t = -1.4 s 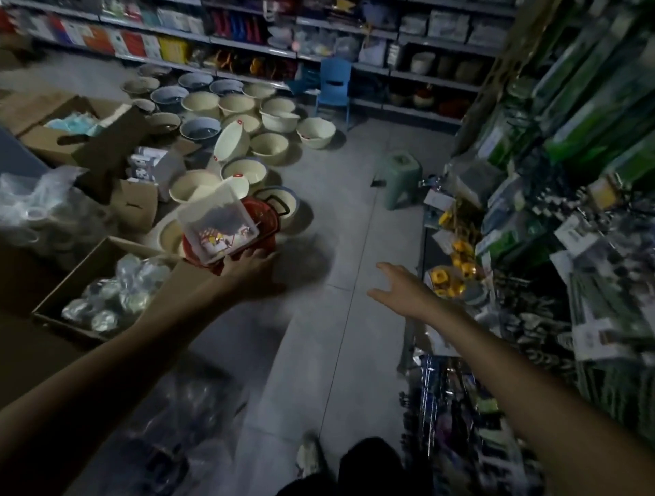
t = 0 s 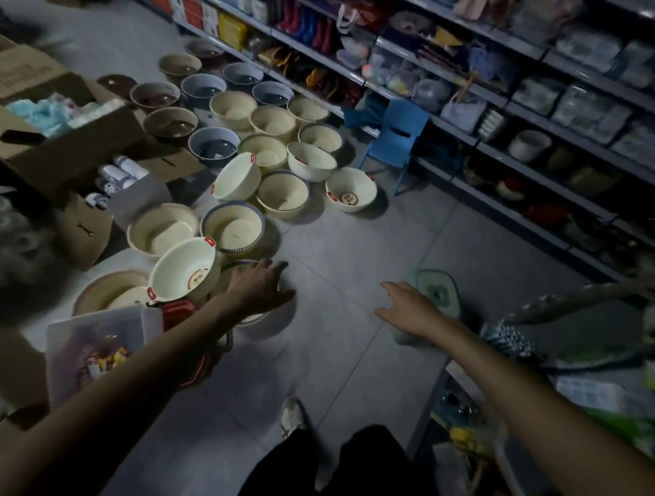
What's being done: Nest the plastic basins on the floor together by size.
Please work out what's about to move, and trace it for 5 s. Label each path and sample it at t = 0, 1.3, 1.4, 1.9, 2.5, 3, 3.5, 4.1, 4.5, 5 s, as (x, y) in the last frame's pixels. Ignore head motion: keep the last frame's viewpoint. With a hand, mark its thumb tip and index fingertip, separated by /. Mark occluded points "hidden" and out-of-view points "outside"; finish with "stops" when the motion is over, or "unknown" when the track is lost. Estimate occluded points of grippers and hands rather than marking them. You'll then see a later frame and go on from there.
left hand: (295, 293)/(285, 260) (329, 181)/(315, 168) (323, 179)/(308, 166) (316, 170)/(296, 163) (290, 163)/(270, 164) (254, 152)/(235, 158) (267, 199)/(255, 217) (264, 248)/(248, 257) (255, 253)/(236, 258) (267, 238)/(250, 243)
right hand: (374, 309)/(383, 284) (400, 176)/(401, 164) (394, 172)/(393, 158) (367, 154)/(359, 144) (314, 143)/(306, 138) (270, 127)/(258, 125) (262, 179)/(254, 179) (270, 240)/(255, 240) (256, 237)/(243, 236) (269, 216)/(255, 214)

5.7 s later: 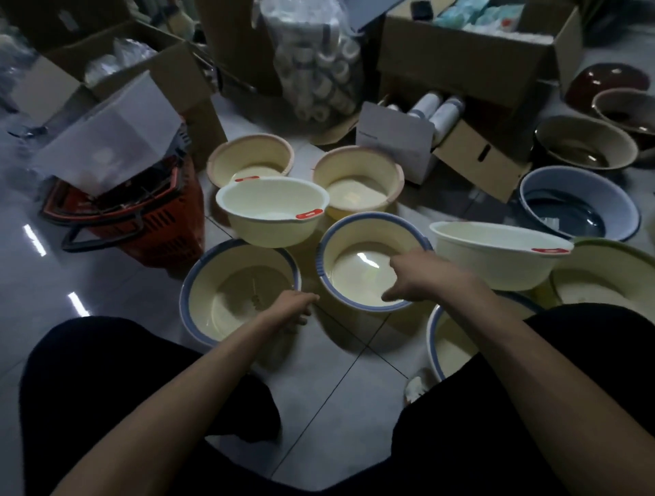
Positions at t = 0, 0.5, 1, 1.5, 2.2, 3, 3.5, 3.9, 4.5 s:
cream basin with blue rim and green logo: (370, 262) (375, 259) (362, 280) (298, 285) (235, 285) (234, 293) (253, 299) (275, 303) (301, 324)
cream basin with blue rim and green logo: (241, 292) (241, 292) (241, 292) (241, 292) (241, 292) (241, 292) (259, 319) (275, 342) (304, 384)
left hand: (317, 298)/(314, 305) (363, 300)/(359, 306) (350, 311)/(343, 310) (258, 325)/(258, 325) (185, 323)/(174, 327) (205, 328)/(200, 340) (252, 337)/(247, 350) (276, 358)/(273, 367) (270, 369)/(263, 383)
right hand: (382, 294)/(392, 270) (416, 285)/(419, 263) (412, 290)/(409, 262) (360, 302)/(360, 263) (286, 350)/(277, 308) (281, 348)/(273, 308) (304, 343)/(299, 308) (340, 354)/(334, 323) (351, 337)/(361, 315)

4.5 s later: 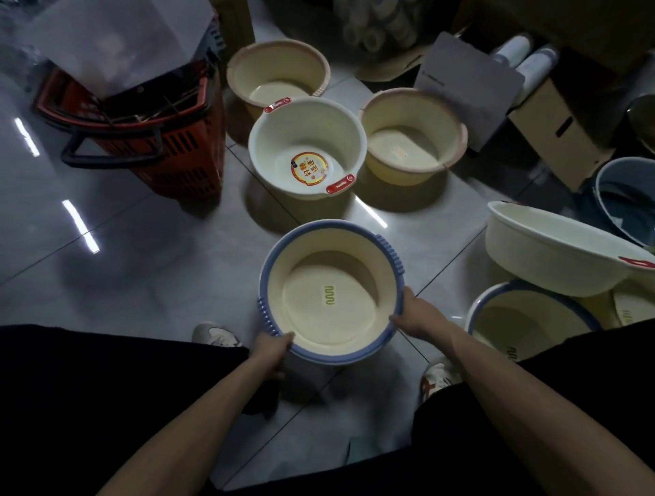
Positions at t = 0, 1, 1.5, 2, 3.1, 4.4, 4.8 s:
cream basin with blue rim and green logo: (332, 291) (345, 291) (353, 273) (342, 298) (360, 253) stops
cream basin with blue rim and dark logo: (527, 325) (527, 325) (527, 325) (527, 325) (527, 325) (516, 345) (480, 338)
left hand: (294, 334)/(284, 346) (277, 282)/(275, 268) (281, 263)/(273, 239) (278, 311)/(278, 313) (428, 306)/(429, 278) (490, 336)/(485, 337) (463, 320)/(458, 326)
right hand: (389, 318)/(401, 294) (402, 303)/(417, 301) (425, 304)/(430, 304) (398, 330)/(405, 333) (475, 334)/(483, 324) (558, 415)/(565, 432) (533, 404)/(530, 409)

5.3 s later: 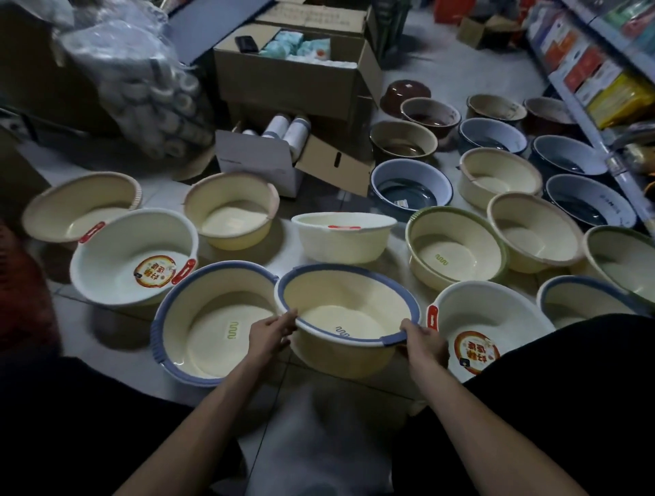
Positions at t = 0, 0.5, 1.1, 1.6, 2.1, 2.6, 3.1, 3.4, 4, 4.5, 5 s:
cream basin with blue rim and dark logo: (346, 315) (330, 287) (277, 289) (186, 312) (192, 318) (192, 317) (196, 317) (195, 317) (264, 374) stops
left hand: (295, 311)/(296, 323) (264, 293)/(263, 294) (223, 334)/(214, 331) (187, 368)/(176, 368) (192, 373)/(190, 370) (194, 378)/(192, 381) (227, 392)/(209, 372) (230, 396)/(214, 378) (305, 317)/(295, 295) (484, 267)/(482, 246) (601, 287)/(605, 273)
right hand: (404, 322)/(406, 330) (394, 309)/(402, 302) (348, 295)/(360, 280) (252, 331)/(263, 314) (261, 342)/(267, 325) (255, 344)/(273, 311) (270, 382)/(267, 349) (279, 373)/(265, 341) (340, 310)/(339, 272) (542, 278)/(560, 250) outside

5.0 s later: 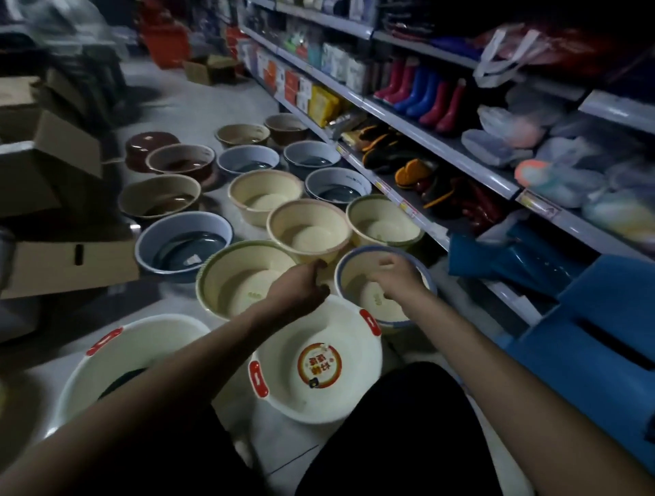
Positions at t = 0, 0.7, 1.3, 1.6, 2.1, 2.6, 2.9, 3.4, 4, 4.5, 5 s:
cream basin with blue rim and green logo: (384, 286) (380, 281) (399, 272) (405, 234) (319, 180) (24, 201) outside outside outside outside outside
left hand: (326, 285)/(327, 268) (350, 292)/(339, 279) (341, 288)/(339, 281) (333, 265)/(328, 261) (237, 247)/(243, 234) outside outside outside outside outside outside
right hand: (371, 273)/(376, 260) (387, 311)/(396, 322) (410, 312)/(407, 312) (422, 281)/(426, 281) (385, 247)/(390, 242) (214, 252)/(221, 242) (80, 344)/(90, 324) outside outside outside outside

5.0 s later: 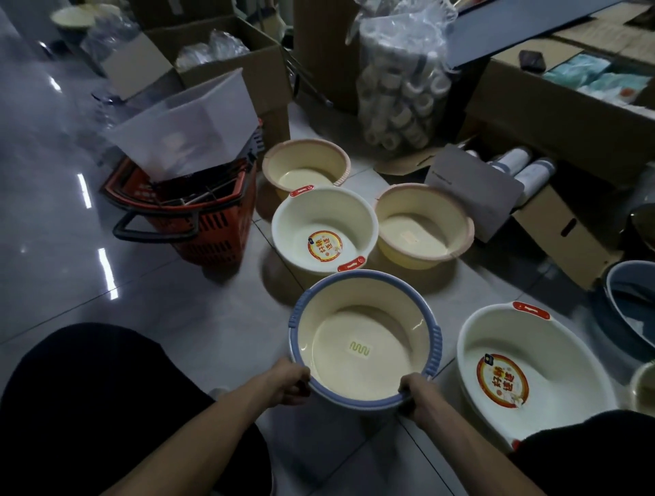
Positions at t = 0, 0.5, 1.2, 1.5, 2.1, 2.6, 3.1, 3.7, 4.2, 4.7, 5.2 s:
cream basin with blue rim and green logo: (364, 340) (263, 341) (214, 319) (216, 320) (232, 293) (232, 293) (232, 293) (232, 293) (232, 293) hidden hidden
white basin with red handles: (324, 230) (324, 230) (324, 230) (324, 230) (324, 230) (323, 225) (328, 232) (555, 180) outside outside (617, 389)
left hand: (308, 382)/(309, 379) (230, 391)/(218, 390) (195, 376)/(188, 380) (213, 373)/(203, 377) (320, 292)/(321, 295) (326, 266)/(327, 269) (330, 269)/(329, 277) (437, 227)/(431, 249) (556, 287)/(545, 272) (576, 397)/(561, 376) (518, 381)/(498, 364)
right hand: (401, 393)/(405, 386) (320, 370)/(328, 363) (269, 349)/(273, 342) (289, 339)/(295, 333) (345, 291)/(346, 292) (340, 258)/(349, 267) (351, 268)/(354, 271) (581, 271)/(579, 277) outside (631, 445)/(632, 448) (563, 448)/(557, 460)

